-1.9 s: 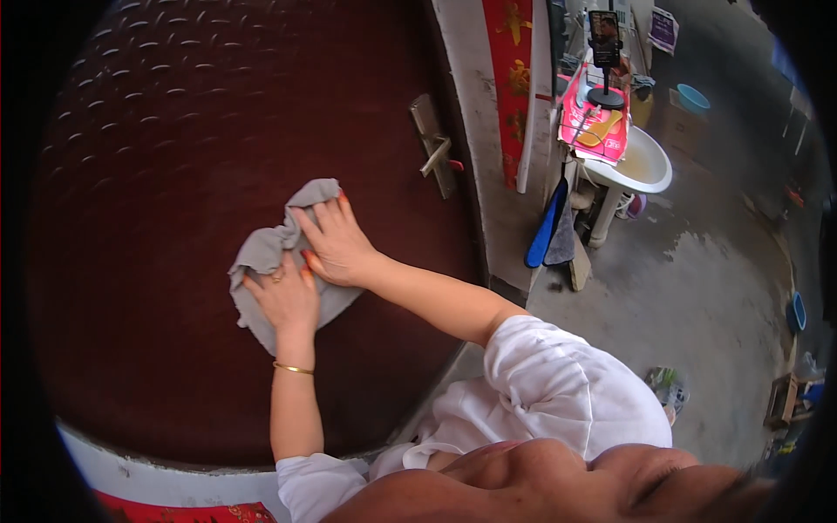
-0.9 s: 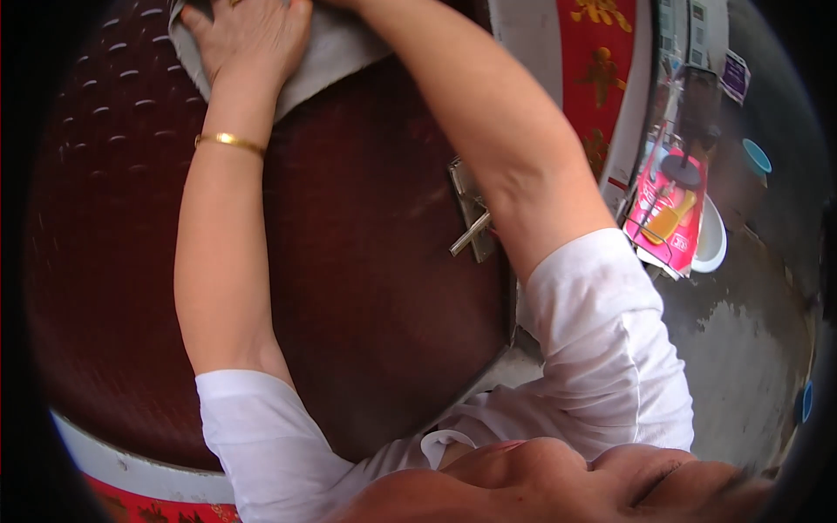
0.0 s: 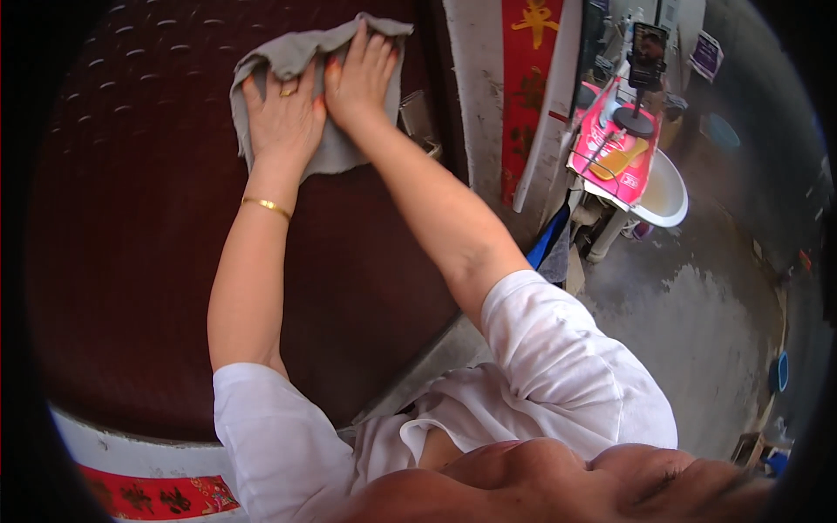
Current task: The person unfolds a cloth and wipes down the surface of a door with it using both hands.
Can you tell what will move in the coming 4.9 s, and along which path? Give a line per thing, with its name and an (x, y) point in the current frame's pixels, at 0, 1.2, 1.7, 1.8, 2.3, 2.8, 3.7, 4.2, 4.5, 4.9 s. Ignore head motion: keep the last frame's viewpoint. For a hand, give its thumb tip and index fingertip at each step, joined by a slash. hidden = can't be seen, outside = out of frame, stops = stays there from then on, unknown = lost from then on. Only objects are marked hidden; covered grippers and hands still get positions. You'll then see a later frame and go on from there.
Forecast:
gray cleaning cloth: (320, 86) (150, 36) (149, 67) (149, 77) (151, 108) (184, 241) (73, 168) (79, 180) (84, 188) (107, 213)

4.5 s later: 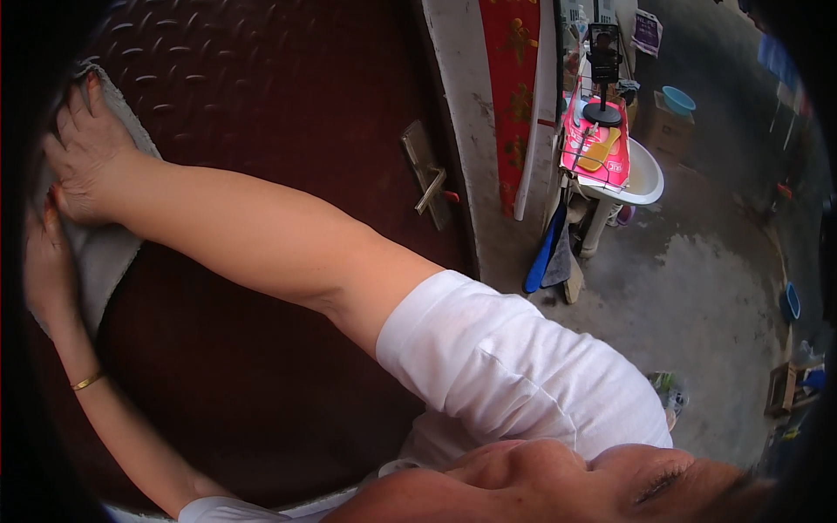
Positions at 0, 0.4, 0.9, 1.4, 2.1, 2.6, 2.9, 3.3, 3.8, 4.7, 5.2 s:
gray cleaning cloth: (86, 238) (118, 264) (167, 284) (118, 333) (279, 342) (315, 336) (319, 345) (320, 352) (300, 330) (307, 348) (301, 347)

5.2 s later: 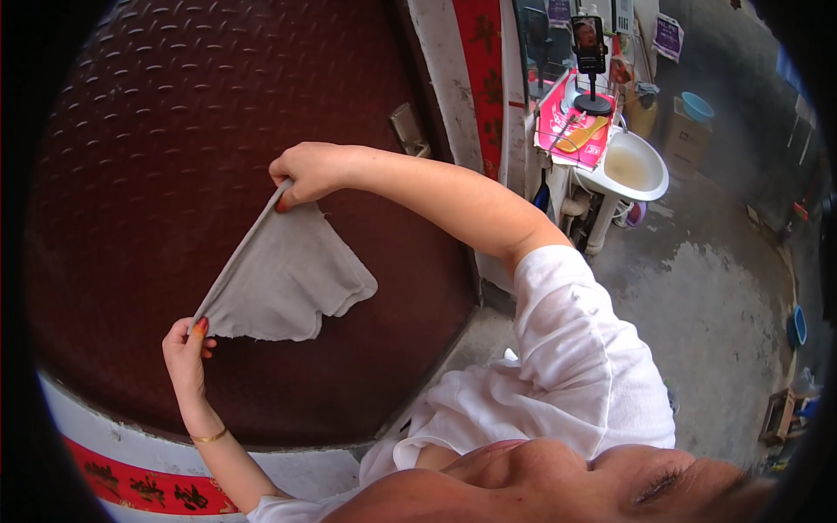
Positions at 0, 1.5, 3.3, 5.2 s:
gray cleaning cloth: (285, 275) (214, 188) (167, 85) (145, 130)
left hand: (200, 318)/(203, 323) (192, 200)/(175, 173) (141, 71)/(129, 44) unknown
right hand: (279, 210)/(289, 193) (229, 149)/(211, 129) (152, 55)/(169, 6) (121, 111)/(115, 73)

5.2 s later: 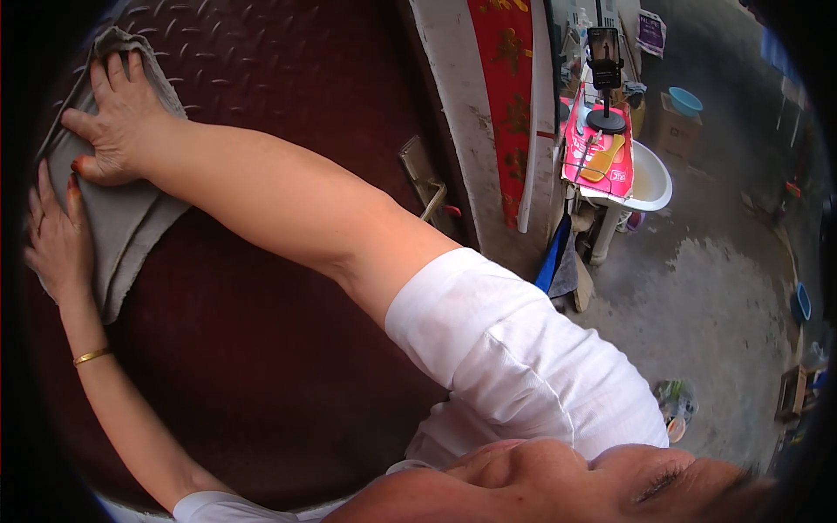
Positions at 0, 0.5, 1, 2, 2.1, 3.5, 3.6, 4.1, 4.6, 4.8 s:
gray cleaning cloth: (107, 194) (104, 209) (102, 225) (272, 379) (273, 381) (82, 298) (84, 302) (109, 342) (182, 387) (246, 415)

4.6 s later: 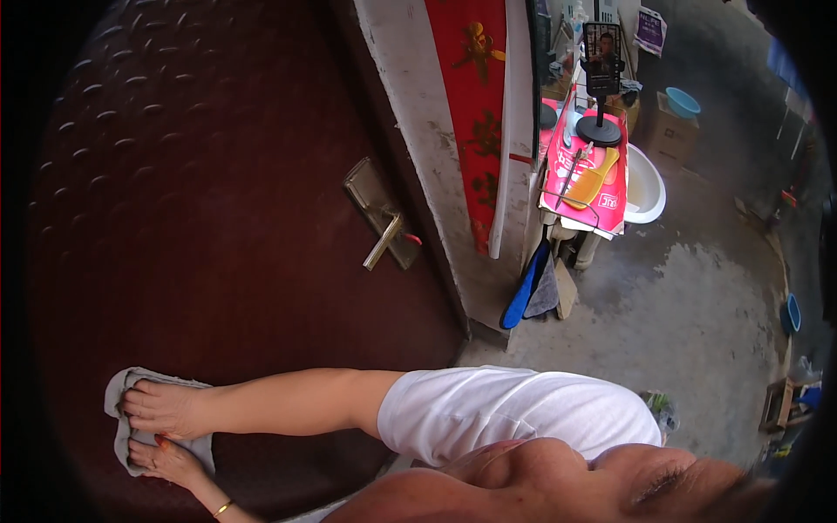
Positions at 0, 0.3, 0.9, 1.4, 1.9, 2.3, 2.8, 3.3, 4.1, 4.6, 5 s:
gray cleaning cloth: (154, 429) (216, 448) (123, 457) hidden (102, 466) (167, 485) (259, 461) (68, 362) (88, 367) (199, 387) (259, 373)
left hand: (157, 438)/(125, 444) (209, 445)/(191, 454) unknown
right hand: (163, 437)/(139, 419) (218, 448)/(199, 444) (115, 451)/(90, 445) unknown

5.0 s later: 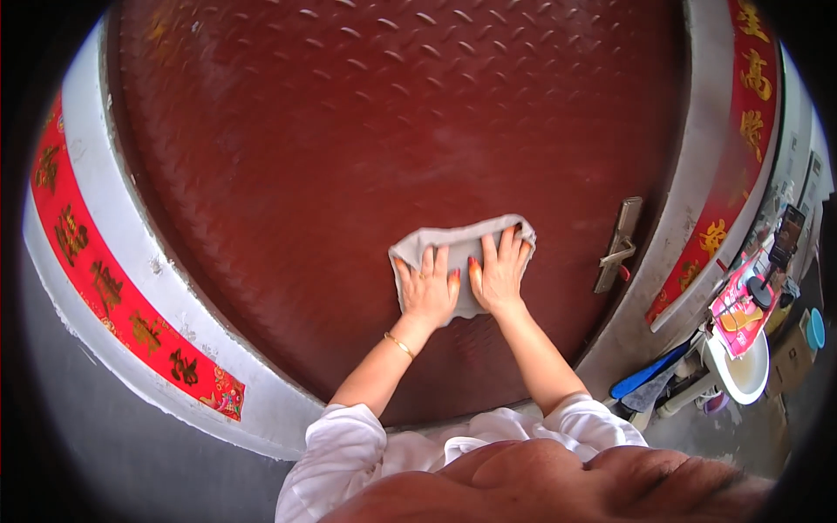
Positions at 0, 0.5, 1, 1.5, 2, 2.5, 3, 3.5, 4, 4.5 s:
gray cleaning cloth: (462, 264) (510, 67) (519, 38) (547, 117) (502, 251) (539, 139) (578, 42) (588, 71) (556, 155) (457, 256)
left hand: (453, 275)/(440, 244) (507, 12)/outside outside (535, 91)/(539, 52) (494, 254)/(507, 224) (529, 137)/(532, 90) (568, 3)/outside (576, 40)/(580, 4) (549, 158)/(566, 117) (445, 268)/(445, 233)
right hand: (472, 262)/(485, 231) (518, 21)/outside outside (554, 93)/(580, 64) (514, 247)/(540, 221) (546, 117)/(575, 86) outside (601, 29)/(622, 7) (564, 141)/(599, 123) (470, 257)/(490, 223)

